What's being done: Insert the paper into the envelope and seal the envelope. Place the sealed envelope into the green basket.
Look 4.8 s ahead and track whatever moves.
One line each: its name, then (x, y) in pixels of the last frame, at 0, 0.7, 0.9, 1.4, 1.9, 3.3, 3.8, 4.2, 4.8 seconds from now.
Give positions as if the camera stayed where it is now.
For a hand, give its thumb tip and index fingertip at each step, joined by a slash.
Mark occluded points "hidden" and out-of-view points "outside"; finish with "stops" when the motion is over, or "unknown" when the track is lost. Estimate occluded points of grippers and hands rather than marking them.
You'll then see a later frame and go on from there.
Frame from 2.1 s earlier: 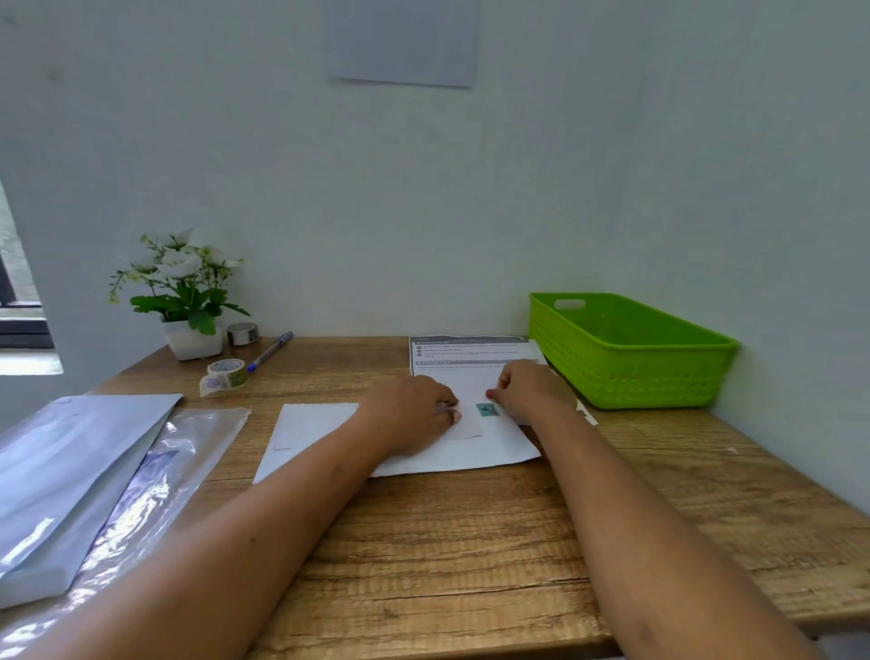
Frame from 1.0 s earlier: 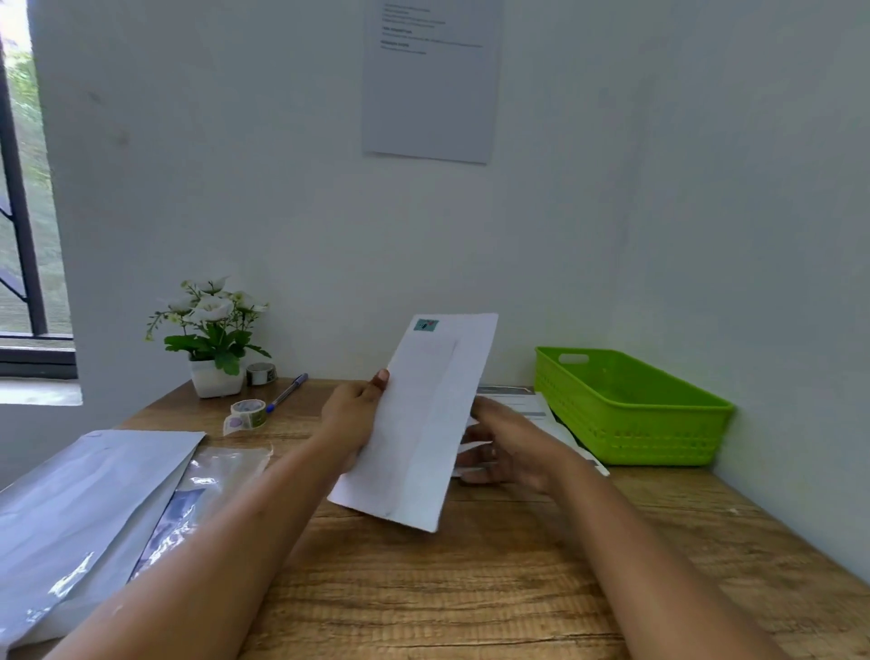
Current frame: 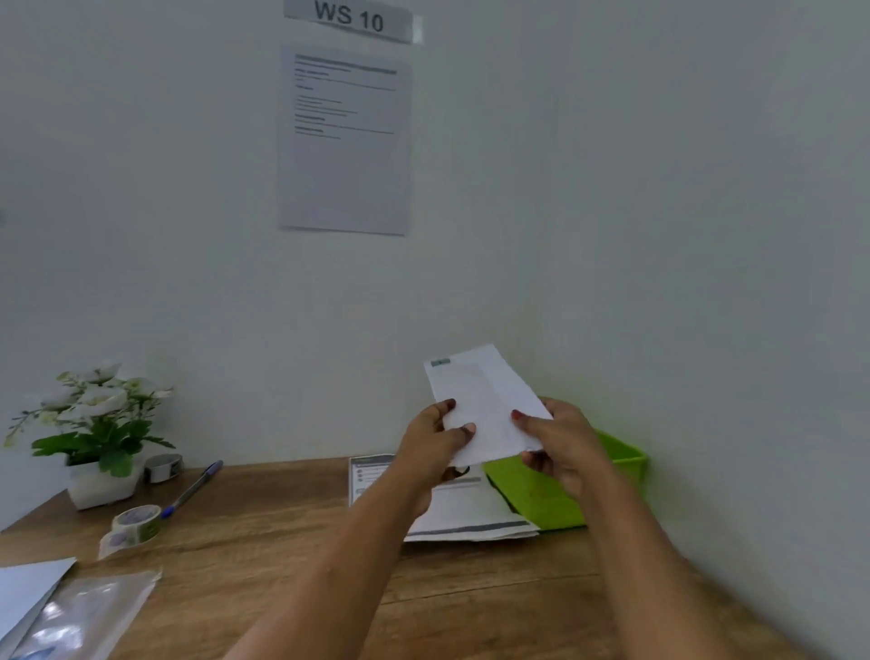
white envelope with green stamp: (485, 406) (556, 457) (556, 454) (571, 464) stops
printed paper sheets: (449, 506) (449, 506) (449, 506) (401, 491) (390, 499) (381, 503) (352, 531) (340, 523) (337, 542)
left hand: (475, 424)/(463, 404) (526, 472)/(527, 449) (510, 471)/(514, 460) (364, 484)/(359, 467) (387, 498)/(366, 455) (339, 475)/(342, 445) (309, 482)/(297, 447) (309, 474)/(305, 436) (320, 470)/(322, 465)
right hand: (515, 412)/(516, 406) (593, 429)/(611, 443) (591, 419)/(611, 429) (412, 476)/(432, 459) (391, 534)/(440, 487) (432, 448)/(467, 418) (408, 452)/(426, 412) (413, 461)/(422, 411) (399, 472)/(399, 453)

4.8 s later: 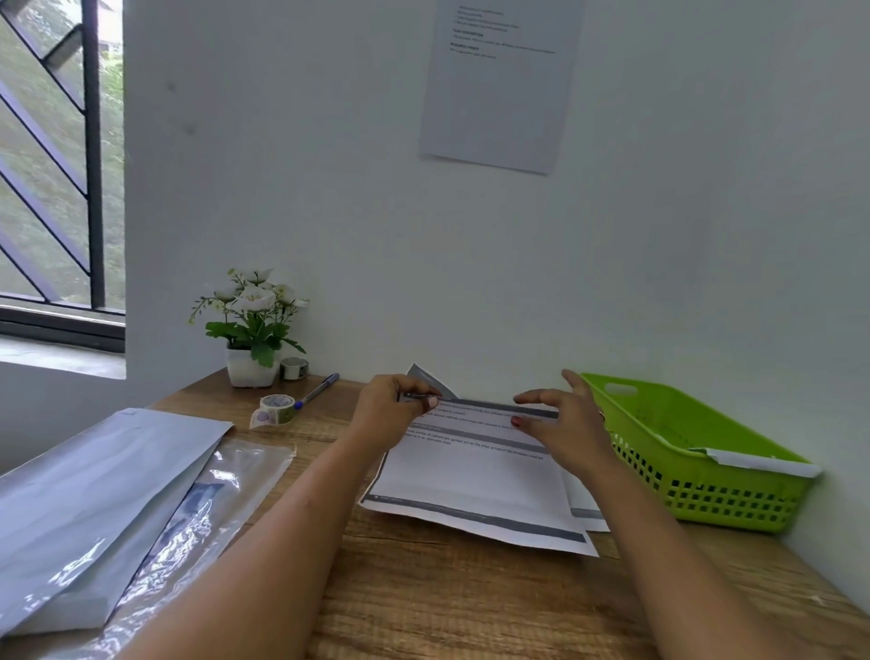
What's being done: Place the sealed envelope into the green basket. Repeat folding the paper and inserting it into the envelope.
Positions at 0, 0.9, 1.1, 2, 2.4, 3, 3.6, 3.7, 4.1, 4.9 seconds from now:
printed paper sheets: (476, 463) (475, 474) (475, 471) (481, 477) (479, 468) (477, 478) (456, 500) (459, 490) (471, 486) (476, 486)
left hand: (437, 398)/(438, 394) (455, 406)/(461, 410) (431, 398)/(439, 401) (455, 400)/(461, 407) (430, 395)/(436, 401) (440, 427)/(440, 434) (448, 476)/(450, 448) (447, 477)/(448, 447) (447, 479)/(432, 446) (447, 468)/(439, 431)
right hand: (511, 418)/(513, 400) (484, 412)/(476, 417) (485, 412)/(479, 418) (500, 411)/(491, 425) (549, 415)/(539, 430) (497, 446)/(475, 432) (446, 487)/(449, 458) (461, 491)/(464, 457) (483, 496)/(492, 460) (487, 480)/(488, 437)

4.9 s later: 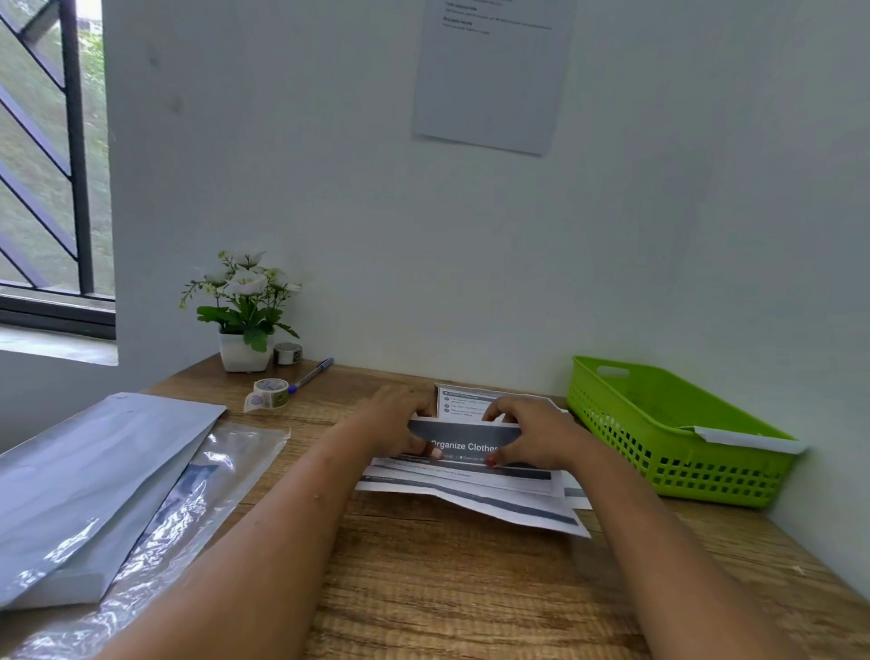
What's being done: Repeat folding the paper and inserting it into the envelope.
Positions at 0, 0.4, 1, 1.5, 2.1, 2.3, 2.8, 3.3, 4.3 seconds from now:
printed paper sheets: (469, 465) (475, 447) (467, 466) (471, 455) (479, 461) (475, 459) (481, 463) (466, 449) (498, 466)
left hand: (441, 449)/(432, 413) (448, 410)/(438, 401) (467, 458)/(455, 446) (453, 448)/(452, 424) (456, 459)/(429, 431) (455, 458)/(433, 428) (459, 456)/(445, 425) (477, 397)/(479, 405) (462, 457)/(457, 448)
right hand: (480, 460)/(481, 419) (499, 421)/(500, 414) (468, 462)/(462, 439) (492, 452)/(482, 443) (500, 472)/(514, 446) (492, 474)/(507, 445) (501, 477)/(523, 447) (498, 411)/(502, 419) (588, 454)/(558, 467)

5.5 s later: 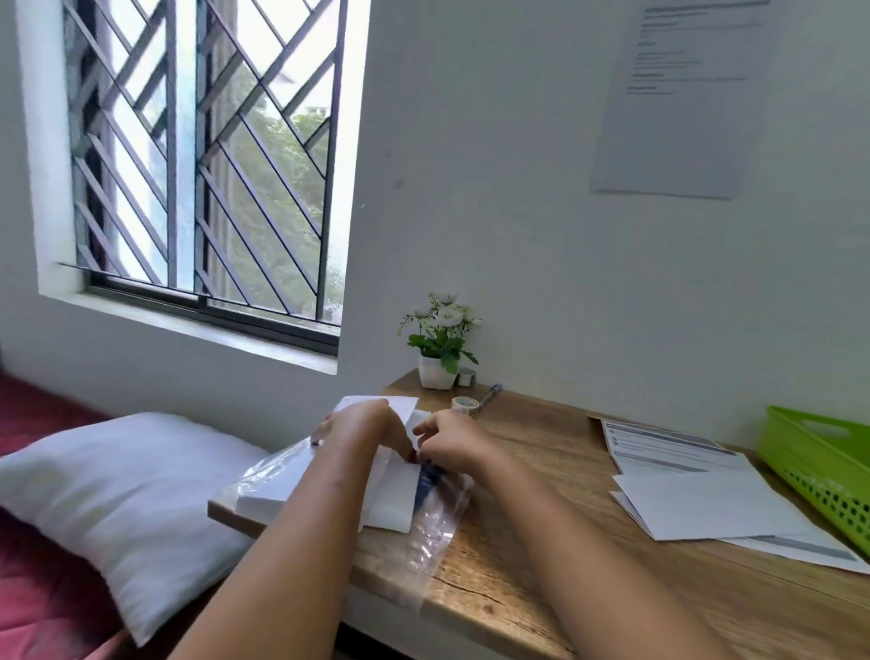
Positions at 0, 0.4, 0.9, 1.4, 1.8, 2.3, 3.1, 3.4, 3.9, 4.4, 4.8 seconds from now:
printed paper sheets: (707, 504) (707, 504) (707, 504) (707, 504) (707, 504) (735, 496) (726, 491) (721, 489) (758, 511) (745, 463) (719, 472)
plain white envelope: (306, 463) (396, 413) (563, 412) (612, 470) (608, 460) (607, 468) (598, 449) (594, 444) (583, 434) (576, 422) (573, 422)
stack of white envelopes: (390, 490) (403, 473) (421, 441) (413, 448) (407, 456) stops
left hand: (421, 466)/(378, 418) (402, 360)/(408, 352) (528, 373)/(516, 368) (524, 457)/(510, 472) (601, 443)/(593, 426) (625, 518)/(620, 471) (632, 504)/(653, 479) (606, 469)/(642, 458) (640, 468)/(612, 465) (641, 460)/(630, 443) (638, 469)/(631, 446)
right hand: (420, 452)/(414, 434) (421, 411)/(421, 405) (586, 391)/(592, 368) (627, 444)/(613, 431) (631, 435)/(617, 424) (683, 509)/(667, 482) (665, 502)/(696, 492) (661, 498)/(706, 498) (694, 472)/(722, 482) (716, 441)/(716, 447) (684, 452)/(683, 459)

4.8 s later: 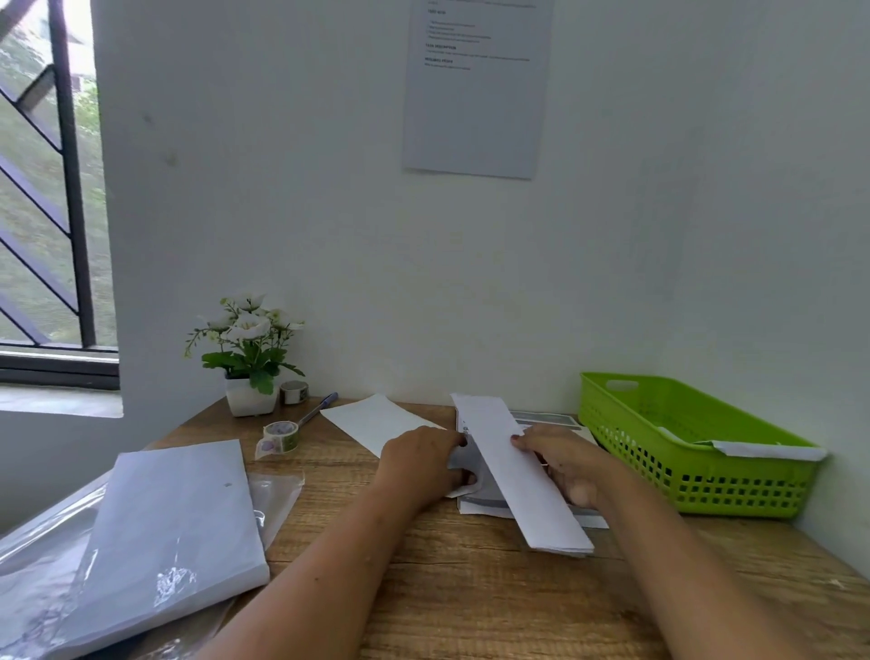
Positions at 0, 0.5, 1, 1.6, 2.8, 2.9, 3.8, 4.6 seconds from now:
printed paper sheets: (521, 474) (535, 483) (509, 481) (486, 465) hidden hidden hidden hidden
plain white envelope: (394, 433) (388, 434) (402, 435) (380, 428) (433, 432) (436, 432) (448, 454) (444, 450)
left hand: (470, 466)/(464, 442) (442, 450)/(457, 439) (458, 444)/(482, 432) (438, 432)/(452, 413) (472, 433)/(502, 427) (475, 433)/(509, 431) (493, 474)/(473, 491) (460, 498)/(476, 496)
right hand: (510, 439)/(509, 447) (516, 445)/(512, 435) (493, 461)/(504, 456) (506, 469)/(485, 459) (494, 449)/(507, 424) (496, 446)/(514, 414) (516, 499)/(500, 482) (503, 495)/(505, 490)

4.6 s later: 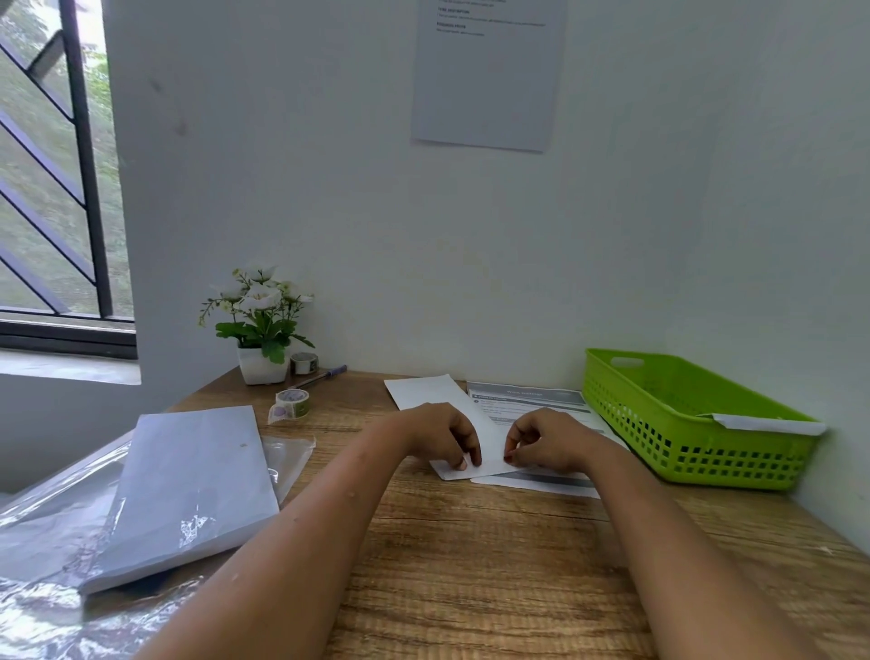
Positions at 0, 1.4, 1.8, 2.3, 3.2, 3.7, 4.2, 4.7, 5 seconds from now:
plain white envelope: (449, 419) (434, 414) (440, 416) (444, 414) (489, 330) (470, 442) (480, 453) (470, 450) (465, 450)
left hand: (464, 464)/(479, 463) (472, 447)/(515, 447) (504, 456)/(506, 447) (515, 456)/(487, 447) (392, 301)/(407, 308) (374, 430)/(367, 417) (441, 446)/(442, 417) (488, 457)/(471, 424) (414, 425)/(394, 405)
right hand: (506, 463)/(508, 458) (521, 445)/(508, 446) (518, 451)/(531, 451) (521, 457)/(532, 455) (576, 350)/(583, 350) (557, 440)/(576, 447) (524, 451)/(540, 427) (496, 452)/(528, 428) (489, 442)/(516, 421)

